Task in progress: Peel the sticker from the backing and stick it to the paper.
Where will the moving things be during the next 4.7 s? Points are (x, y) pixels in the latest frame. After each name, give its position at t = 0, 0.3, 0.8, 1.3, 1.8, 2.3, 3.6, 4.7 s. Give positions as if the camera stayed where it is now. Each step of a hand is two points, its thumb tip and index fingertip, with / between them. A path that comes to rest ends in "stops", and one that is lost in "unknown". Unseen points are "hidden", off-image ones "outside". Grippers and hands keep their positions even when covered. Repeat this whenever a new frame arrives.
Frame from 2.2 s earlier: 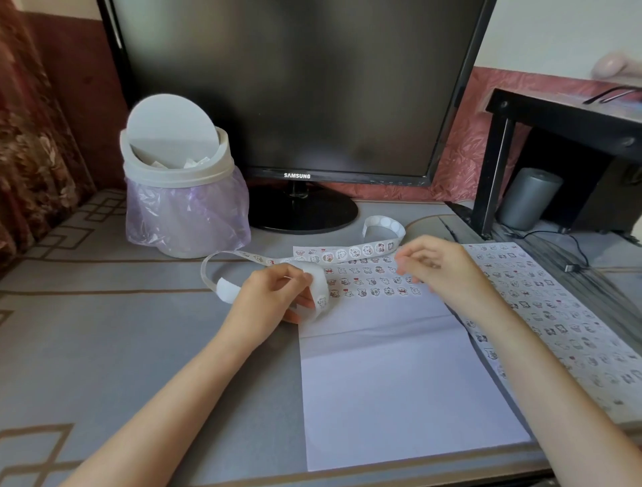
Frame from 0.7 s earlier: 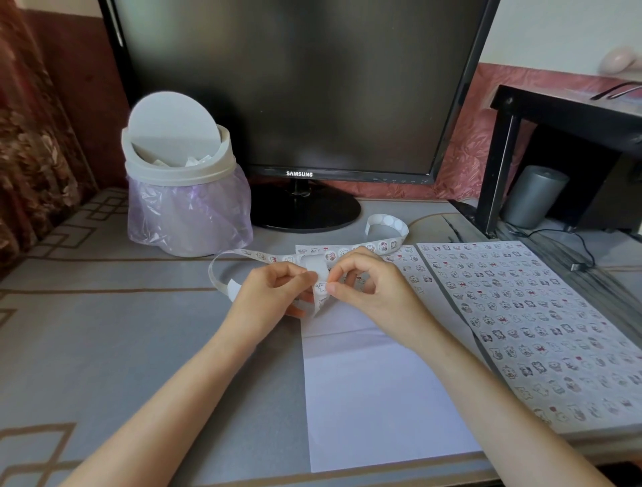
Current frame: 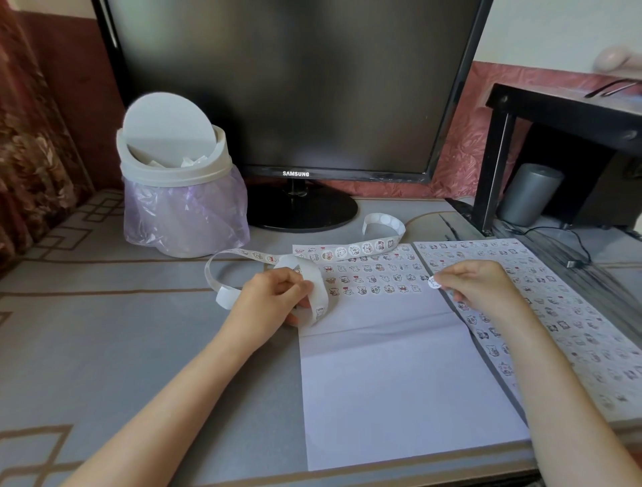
small cartoon sticker: (320, 311) (321, 311) (321, 312) (321, 312) (321, 311) (320, 311) (308, 286) (311, 275)
left hand: (310, 280)/(308, 294) (310, 279)/(308, 295) (310, 280)/(307, 295) (310, 280)/(307, 295) (309, 281)/(306, 296) (309, 281)/(306, 297) (290, 256)/(295, 268) (307, 269)/(311, 275)
right hand: (434, 277)/(434, 277) (432, 280)/(432, 279) (428, 280)/(430, 280) (426, 281)/(429, 280) (425, 283)/(430, 283) (429, 274)/(436, 274) (310, 282)/(317, 273) (310, 276)/(314, 272)

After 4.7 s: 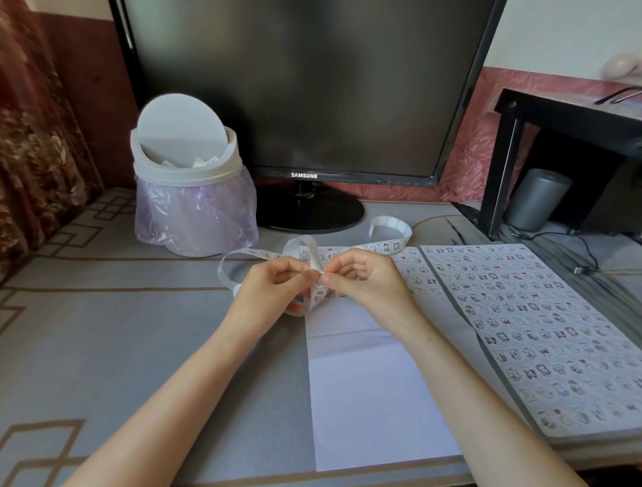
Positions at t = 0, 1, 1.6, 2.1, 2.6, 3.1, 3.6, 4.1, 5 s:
long white sticker backing strip: (315, 263) (291, 273) (293, 275) (293, 274) (294, 275) (293, 274) (298, 265) (305, 261) (299, 273)
small cartoon sticker: (320, 276) (318, 306) stops
small cartoon sticker: hidden (290, 293) (293, 295) (293, 295) (293, 296) (294, 296) (300, 280) (310, 274) (330, 298)
left hand: (315, 270)/(319, 276) (278, 266)/(286, 273) (280, 266)/(287, 272) (281, 268)/(289, 276) (283, 268)/(288, 275) (282, 265)/(289, 272) (287, 255)/(294, 263) (302, 261)/(308, 270) (288, 263)/(292, 273)
right hand: (319, 278)/(323, 274) (315, 299)/(319, 298) (311, 301)/(315, 304) (312, 299)/(317, 304) (310, 298)/(318, 298) (311, 301)/(324, 293) (301, 282)/(308, 273) (309, 277)/(312, 267) (330, 293)/(334, 291)

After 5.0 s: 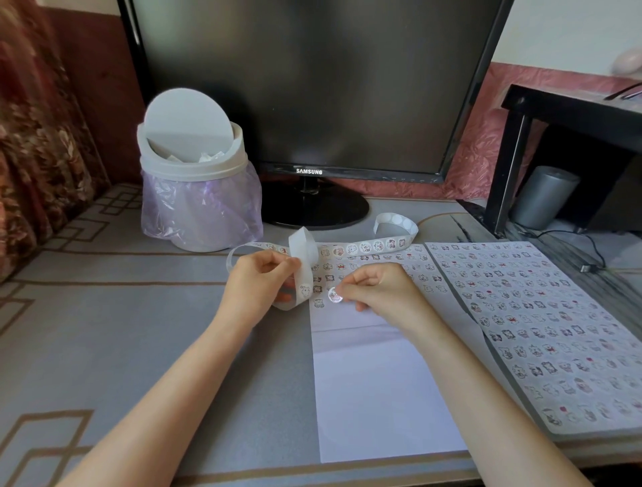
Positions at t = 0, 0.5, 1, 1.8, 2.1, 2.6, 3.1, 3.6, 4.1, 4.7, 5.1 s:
long white sticker backing strip: (304, 269) (304, 269) (305, 270) (304, 270) (305, 270) (305, 270) (303, 268) (306, 264) (316, 258) (320, 260) (312, 267)
small cartoon sticker: (305, 290) (305, 290) (306, 290) (305, 291) (306, 290) (305, 290) (304, 286) (307, 281) (320, 270) stops
left hand: (293, 258)/(297, 268) (293, 258)/(297, 269) (294, 259)/(298, 270) (293, 258)/(297, 268) (293, 259)/(297, 268) (295, 260)/(299, 270) (293, 255)/(296, 267) (296, 250)/(300, 262) (311, 252)/(317, 269) (316, 265)/(320, 273) (304, 264)/(309, 274)
right hand: (335, 288)/(339, 287) (333, 295)/(335, 294) (334, 296)/(333, 294) (328, 289)/(340, 286) (333, 286)/(343, 285) (328, 283)/(339, 285) (336, 291)/(341, 283) (323, 270)/(326, 269) (320, 273)/(323, 263) (322, 275)/(325, 272) (329, 272)/(331, 269)

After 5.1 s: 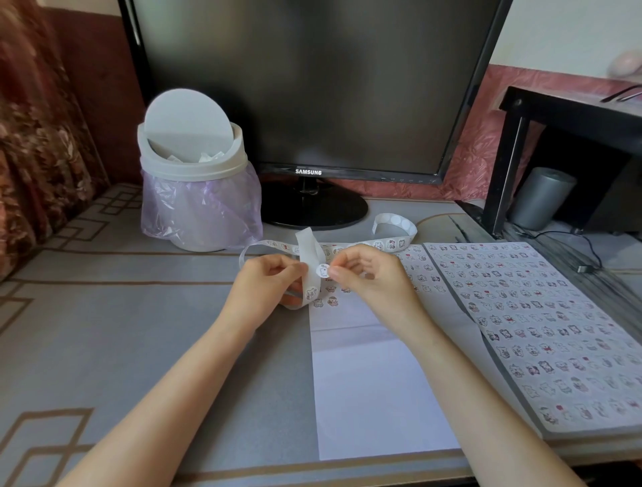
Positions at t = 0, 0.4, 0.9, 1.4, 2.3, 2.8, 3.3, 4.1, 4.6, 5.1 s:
small cartoon sticker: (323, 270) (352, 294) (347, 300) stops
small cartoon sticker: (311, 293) (311, 294) (311, 295) (312, 295) (310, 295) (311, 294) (312, 291) (312, 290) (314, 281) (326, 271)
left hand: (303, 264)/(308, 273) (302, 266)/(306, 277) (303, 265)/(307, 276) (303, 265)/(307, 276) (302, 266)/(306, 277) (303, 264)/(307, 275) (303, 262)/(308, 273) (302, 260)/(308, 273) (304, 252)/(310, 263) (320, 266)/(324, 273)
right hand: (328, 271)/(330, 268) (350, 285)/(353, 287) (346, 291)/(349, 292) (345, 292)/(350, 292) (350, 284)/(360, 282) (343, 283)/(357, 282) (343, 292)/(355, 285) (348, 283)/(356, 284) (315, 281)/(318, 271) (325, 272)/(328, 266)

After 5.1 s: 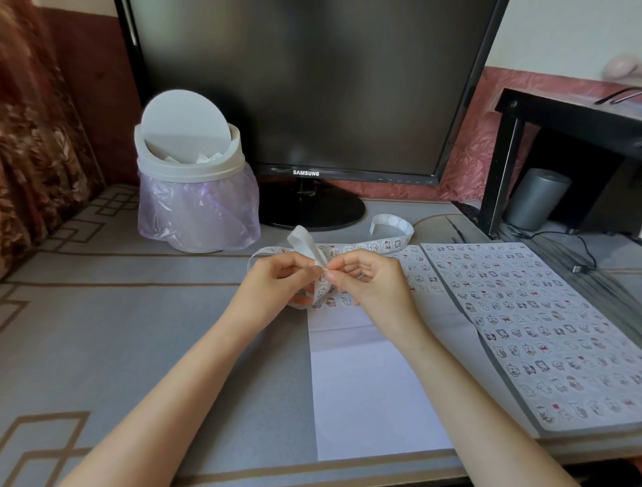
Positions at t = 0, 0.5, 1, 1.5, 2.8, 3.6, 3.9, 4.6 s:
small cartoon sticker: (324, 272) (321, 282) (359, 281) (364, 298) stops
right hand: (324, 274)/(326, 267) (320, 278)/(324, 278) (361, 275)/(363, 278) (360, 292)/(364, 292) (358, 295)/(361, 294) (357, 282)/(368, 284) (359, 285)/(371, 285) (358, 298)/(369, 283)

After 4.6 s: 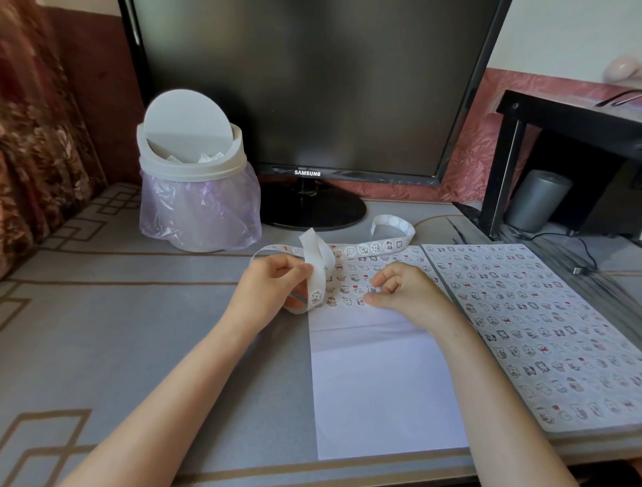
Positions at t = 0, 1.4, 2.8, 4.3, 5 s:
small cartoon sticker: (316, 296) (331, 275) (377, 298) stops
left hand: (306, 266)/(312, 277) (328, 273)/(327, 278) (316, 276)/(318, 290) stops
right hand: (359, 298)/(370, 284) (331, 276)/(332, 266) (375, 290)/(377, 294) (376, 291)/(382, 287) (373, 287)/(382, 284)

